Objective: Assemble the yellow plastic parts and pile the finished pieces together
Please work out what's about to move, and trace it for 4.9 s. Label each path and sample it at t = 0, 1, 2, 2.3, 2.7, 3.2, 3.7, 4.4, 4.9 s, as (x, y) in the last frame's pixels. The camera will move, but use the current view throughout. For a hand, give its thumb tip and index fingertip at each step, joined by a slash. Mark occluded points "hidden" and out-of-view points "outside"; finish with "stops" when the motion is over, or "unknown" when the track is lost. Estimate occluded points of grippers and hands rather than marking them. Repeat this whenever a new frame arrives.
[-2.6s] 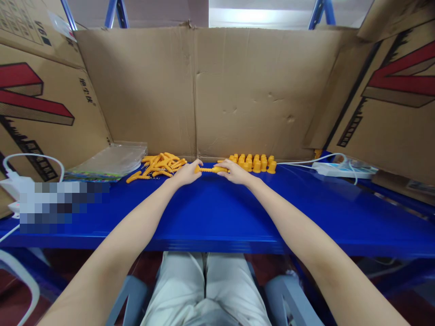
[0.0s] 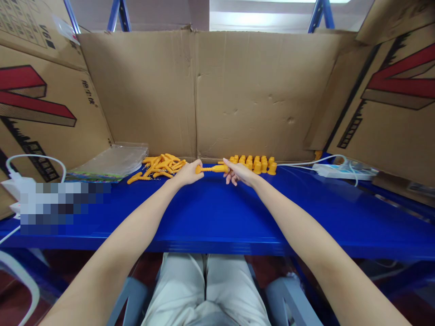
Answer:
yellow T-handle corkscrew: (203, 169) (202, 170) (201, 170) (202, 169) (201, 170) (202, 170) (202, 170) (202, 170) (217, 154)
yellow plastic sleeve: (220, 168) (220, 169) (219, 169) (219, 168) (218, 169) (218, 170) (219, 170) (218, 170) (228, 160)
left hand: (202, 174)/(201, 170) (205, 174)/(201, 171) (205, 175)/(201, 171) (205, 174)/(201, 171) (206, 174)/(201, 171) (206, 175)/(201, 171) (206, 175)/(202, 171) (206, 175)/(202, 171) (200, 173)/(198, 162)
right hand: (222, 158)/(219, 172) (221, 162)/(222, 172) (221, 166)/(225, 174) (222, 162)/(225, 173) (218, 170)/(220, 167) (220, 168)/(219, 166) (223, 162)/(220, 170) (222, 168)/(220, 166) (224, 162)/(224, 156)

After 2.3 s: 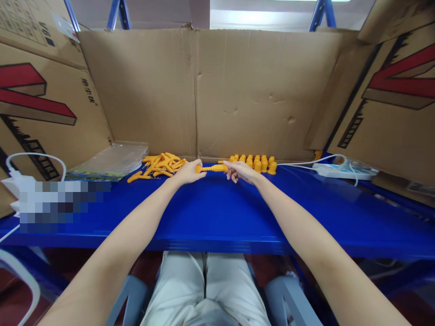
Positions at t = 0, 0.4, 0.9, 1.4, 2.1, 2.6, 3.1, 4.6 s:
yellow T-handle corkscrew: (202, 168) (202, 169) (202, 169) (203, 169) (202, 169) (217, 153) (218, 158) (223, 160)
yellow plastic sleeve: (220, 168) (219, 168) (219, 169) (220, 169) (219, 169) (228, 159) hidden (223, 167)
left hand: (206, 173)/(201, 170) (206, 173)/(201, 170) (207, 174)/(202, 170) (207, 174)/(202, 170) (206, 175)/(202, 170) (200, 172)/(198, 161) (200, 173)/(199, 166) (201, 175)/(200, 175)
right hand: (222, 161)/(225, 172) (218, 169)/(220, 166) (220, 167)/(220, 166) (224, 161)/(220, 169) (223, 167)/(221, 165) (224, 161)/(225, 155) (224, 168)/(218, 168) (234, 158)/(231, 156)

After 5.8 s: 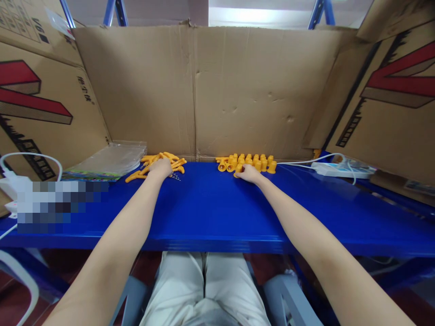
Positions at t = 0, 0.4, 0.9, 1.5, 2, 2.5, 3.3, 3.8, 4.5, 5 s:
yellow T-handle corkscrew: hidden hidden (178, 164) (178, 165) (199, 169) (206, 172) (202, 168) stops
yellow plastic sleeve: (239, 169) (237, 170) (234, 170) (228, 170) (222, 171) (218, 173) (220, 169) stops
left hand: (169, 170)/(168, 165) (173, 161)/(176, 157) (179, 170)/(182, 165) (175, 173)/(175, 169) (196, 171)/(199, 170) (201, 174)/(205, 172) (200, 172)/(201, 167) (201, 172)/(201, 168) (205, 172)/(202, 167) (206, 172)/(201, 168)
right hand: (236, 175)/(238, 174) (234, 175)/(237, 173) (232, 175)/(234, 173) (232, 174)/(229, 169) (226, 175)/(222, 170) (222, 176)/(219, 170) (220, 172)/(219, 166) (223, 165)/(225, 171) (227, 157)/(225, 169) (224, 169)/(222, 163)

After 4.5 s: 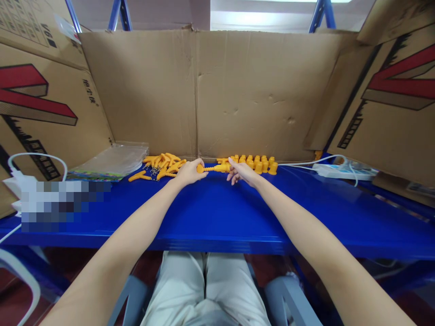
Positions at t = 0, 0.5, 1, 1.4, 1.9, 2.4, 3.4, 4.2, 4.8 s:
right hand: (228, 158)/(226, 170) (225, 170)/(223, 164) (225, 168)/(222, 167) (224, 166)/(224, 171) (227, 168)/(224, 162) (226, 163)/(224, 166) (225, 169)/(222, 169) (224, 166)/(224, 173) (223, 163)/(221, 161)

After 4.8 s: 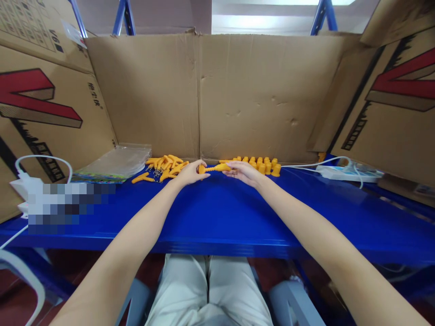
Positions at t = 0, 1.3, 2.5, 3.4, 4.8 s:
yellow T-handle corkscrew: (205, 169) hidden (217, 162) stops
yellow T-handle corkscrew: hidden hidden hidden (176, 167) (202, 168)
yellow plastic sleeve: hidden hidden (240, 153) (233, 174) (225, 174)
left hand: (209, 175)/(206, 167) (196, 171)/(196, 168) (183, 173)/(187, 169) (183, 173)/(180, 170) (202, 169)/(200, 165)

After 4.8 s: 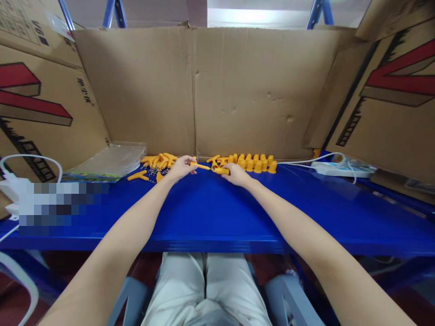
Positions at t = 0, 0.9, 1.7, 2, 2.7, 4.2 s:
left hand: (198, 167)/(196, 163) (199, 173)/(201, 166) (199, 173)/(200, 168) (198, 173)/(198, 168) (202, 173)/(199, 168) (206, 174)/(202, 169)
right hand: (222, 176)/(220, 170) (219, 176)/(216, 167) (223, 159)/(223, 175) (219, 170)/(221, 170) (220, 161)/(223, 172) (217, 169)/(221, 174)

